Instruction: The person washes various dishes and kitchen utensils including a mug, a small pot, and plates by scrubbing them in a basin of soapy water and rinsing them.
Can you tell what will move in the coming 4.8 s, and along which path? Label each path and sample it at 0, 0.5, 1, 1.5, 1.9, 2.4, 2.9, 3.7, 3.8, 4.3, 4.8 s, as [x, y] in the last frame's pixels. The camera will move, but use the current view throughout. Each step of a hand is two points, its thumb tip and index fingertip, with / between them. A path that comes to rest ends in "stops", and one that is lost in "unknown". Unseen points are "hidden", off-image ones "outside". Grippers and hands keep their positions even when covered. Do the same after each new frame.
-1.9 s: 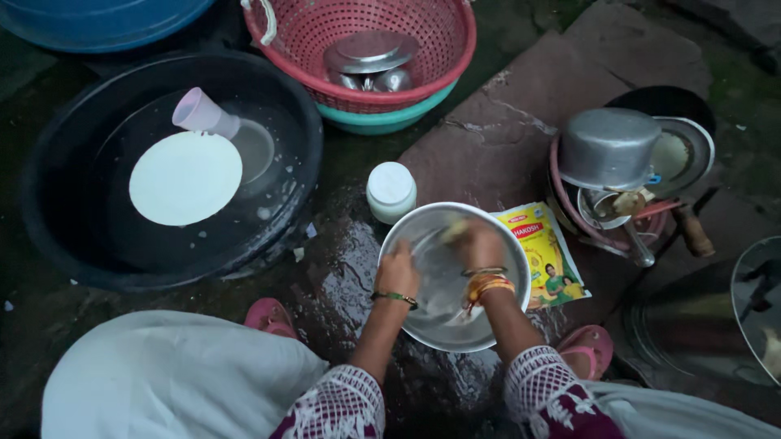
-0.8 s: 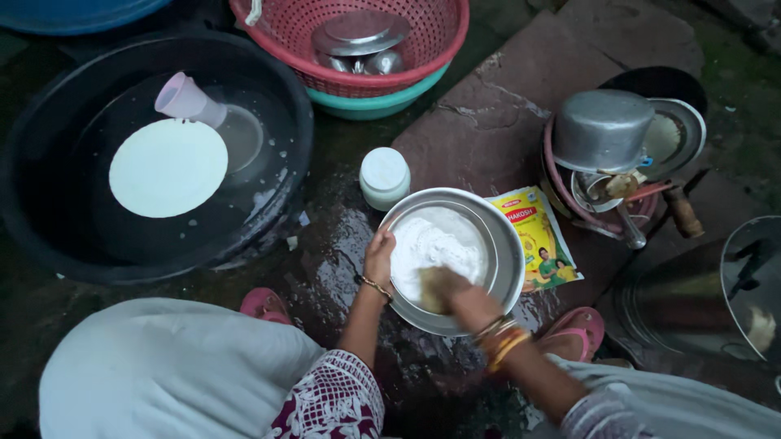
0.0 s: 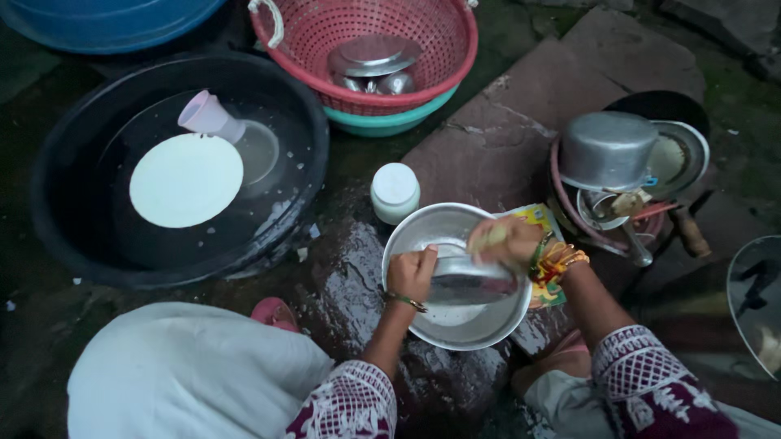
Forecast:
plain steel plate: [465, 278] [463, 267] [433, 262] [463, 273] [381, 211] [272, 163] hidden hidden hidden hidden hidden
yellowish scrub pad: [491, 238] [507, 239] [439, 246] [427, 239] [440, 297] stops
small aluminium pot: [608, 149] [608, 149] [608, 149] [608, 149] [608, 149] [608, 149] [608, 149] [602, 162] [602, 153] [517, 151] [471, 182]
embossed steel plate: hidden hidden hidden hidden hidden hidden hidden hidden hidden [505, 167] [467, 194]
banana peel: [630, 202] [630, 202] [630, 202] [630, 202] [630, 202] [630, 202] [630, 202] [637, 202] [640, 196] [572, 169] [513, 190]
left hand: [430, 248]/[427, 262] [429, 235]/[425, 260] [404, 243]/[418, 252] [396, 247]/[414, 249] [319, 218]/[342, 216] [277, 181]/[277, 182] [429, 190]/[432, 190] [531, 240]/[534, 239] [530, 235]/[531, 234] [477, 185]/[489, 197] [449, 219]/[441, 220]
right hand: [475, 280]/[464, 260] [493, 233]/[490, 235] [440, 258]/[441, 237] [423, 248]/[435, 225] [445, 236]/[449, 225] [374, 212]/[374, 179] [463, 228]/[469, 210] [589, 197]/[592, 200] [590, 188]/[593, 193] [498, 207]/[500, 200] [505, 195]/[509, 193]

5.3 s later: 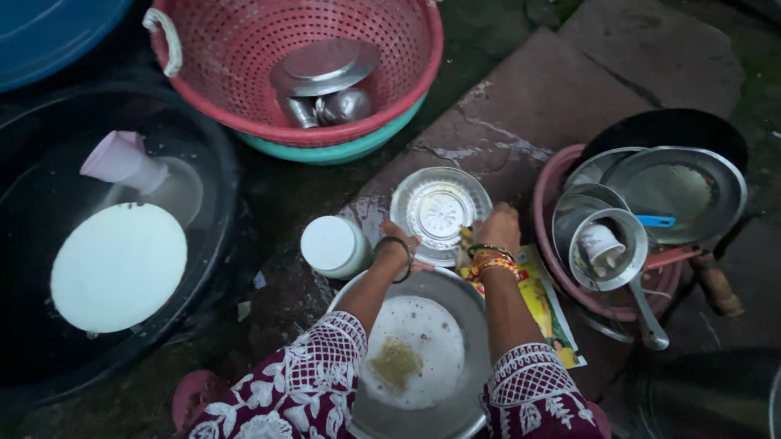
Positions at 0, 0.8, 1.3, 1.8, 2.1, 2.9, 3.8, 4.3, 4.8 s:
yellowish scrub pad: [395, 363] [395, 363] [395, 363] [395, 363] [395, 363] [395, 363] [395, 363] [395, 363] [405, 329]
small aluminium pot: [435, 220] [411, 238] stops
embossed steel plate: [442, 215] [412, 233] [321, 269] [337, 264] [347, 262] [425, 333] [410, 315] [447, 217] [370, 306]
banana peel: [469, 239] [455, 257] [444, 272] stops
left hand: [421, 237]/[395, 231] [372, 251]/[371, 243] [227, 230]/[244, 227] [263, 216]/[278, 218] [295, 251]/[287, 246] [361, 311]/[370, 301] [352, 292]/[363, 292] [371, 246]/[385, 236] [348, 317]/[348, 287]
right hand: [477, 221]/[494, 212] [452, 268]/[464, 281] [366, 285]/[378, 290] [380, 276]/[391, 280] [395, 285]/[406, 292] [370, 406]/[373, 348] [382, 393]/[395, 352] [450, 255]/[456, 244] [403, 356]/[402, 337]

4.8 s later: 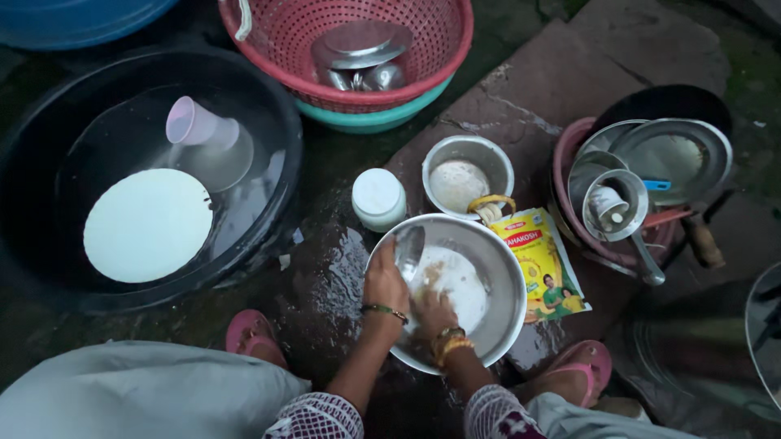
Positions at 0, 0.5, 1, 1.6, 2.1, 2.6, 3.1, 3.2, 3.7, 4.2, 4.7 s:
yellowish scrub pad: [426, 290] [411, 273] [459, 266] [448, 251] [412, 265] [424, 297] [445, 291] [435, 314] [484, 245] [475, 252] [445, 272]
embossed steel plate: [409, 252] [442, 282] [441, 277] [430, 282] [432, 295] [402, 287] [406, 277] [400, 276] [455, 275] [446, 314] [431, 292]
left hand: [390, 262]/[389, 236] [403, 271]/[407, 258] [409, 268]/[411, 242] [395, 256]/[402, 237] [399, 265]/[412, 248] [401, 269]/[398, 261] [406, 292]/[404, 280] [403, 288]/[401, 275] [446, 305]/[444, 286] [446, 313]/[443, 298] [419, 273]/[422, 276]
right hand: [424, 313]/[423, 297] [426, 292]/[423, 266] [455, 274]/[462, 277] [448, 281]/[448, 272] [441, 328]/[405, 288] [424, 325]/[419, 291] [441, 309]/[438, 294] [439, 309]/[418, 299] [478, 221]/[470, 240] [465, 248]/[462, 242] [437, 280]/[441, 268]

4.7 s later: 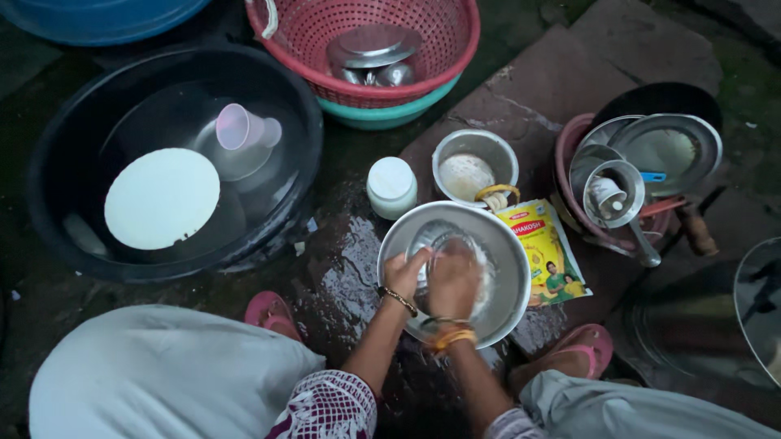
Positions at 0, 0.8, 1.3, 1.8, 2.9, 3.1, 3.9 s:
yellowish scrub pad: [453, 250] [446, 280] [446, 280] [446, 280] [438, 280] [437, 281] [421, 264]
embossed steel plate: [439, 268] [244, 173] [254, 196] stops
small tea strainer: hidden hidden hidden hidden [442, 217] [414, 244] hidden
left hand: [428, 251]/[431, 254] [257, 184]/[258, 183] [345, 180]/[351, 175] [538, 243]/[530, 207] [459, 224]/[463, 227] [422, 261]/[419, 262] [418, 290]/[424, 285]
right hand: [446, 254]/[449, 245] [336, 230]/[330, 190] [403, 225]/[409, 201] [597, 212]/[597, 210] [460, 268]/[457, 269] [425, 294]/[434, 276] [422, 267]/[432, 258]

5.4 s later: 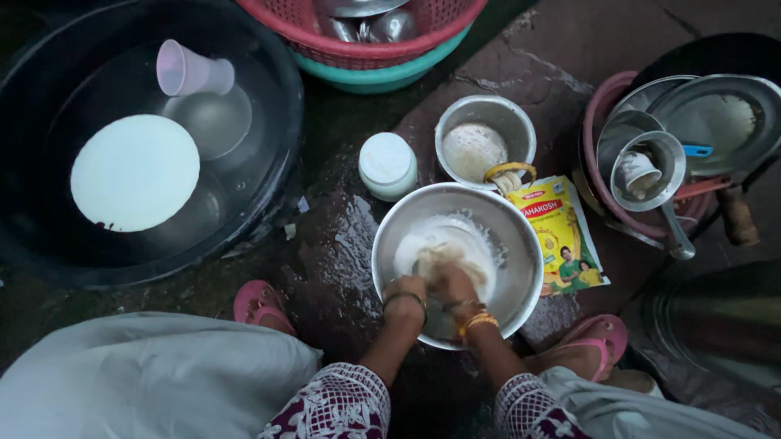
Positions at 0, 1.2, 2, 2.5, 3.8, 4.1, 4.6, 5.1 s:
yellowish scrub pad: [439, 262] [459, 288] [439, 284] [424, 281] [424, 281] [424, 281] [423, 269] [455, 251]
small tea strainer: [421, 268] [449, 260] [235, 181] [207, 202] stops
small white teacup: [638, 173] [638, 173] [638, 173] [638, 173] [611, 187] [645, 183] [400, 242] [425, 265]
left hand: [415, 289]/[414, 291] [428, 280]/[425, 263] [249, 162]/[254, 162] [358, 179]/[359, 176] [575, 208]/[579, 205] [587, 205]/[587, 201] [402, 222]/[391, 220] [435, 258]/[412, 252]
right hand: [438, 272]/[435, 264] [461, 291]/[467, 282] [343, 209]/[352, 176] [388, 197]/[386, 170] [629, 193]/[631, 202] [660, 186]/[651, 183] [423, 293]/[423, 276] [454, 269]/[463, 261]

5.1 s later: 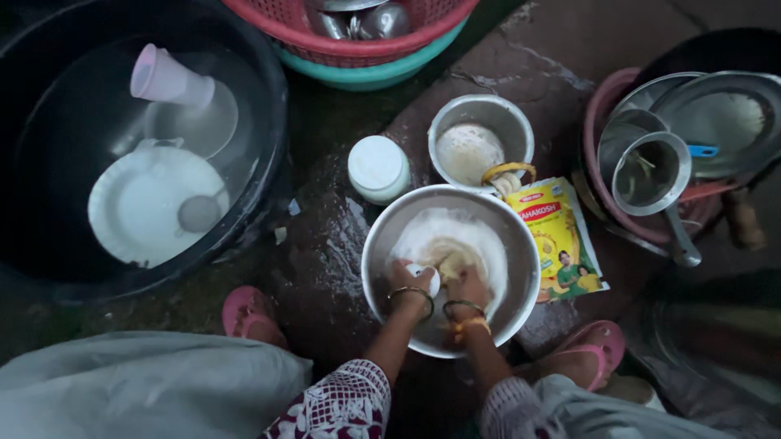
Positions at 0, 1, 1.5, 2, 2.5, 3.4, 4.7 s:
yellowish scrub pad: [453, 263] [434, 283] [430, 290] [455, 275] [445, 261] [448, 257] [441, 336]
small white teacup: [422, 278] [438, 268] [432, 273] [430, 277] [412, 271] [436, 289] [324, 189]
left hand: [432, 270]/[408, 263] [444, 242]/[448, 243] [444, 254]/[442, 249] [409, 257]/[442, 259] [396, 252]/[403, 258] [447, 289]/[449, 280] [332, 181]/[327, 182]
right hand: [451, 280]/[460, 272] [436, 298]/[430, 286] [427, 305]/[426, 282] [464, 258]/[448, 256] [459, 249]/[473, 245] [448, 242]/[444, 231] [380, 237]/[381, 213]

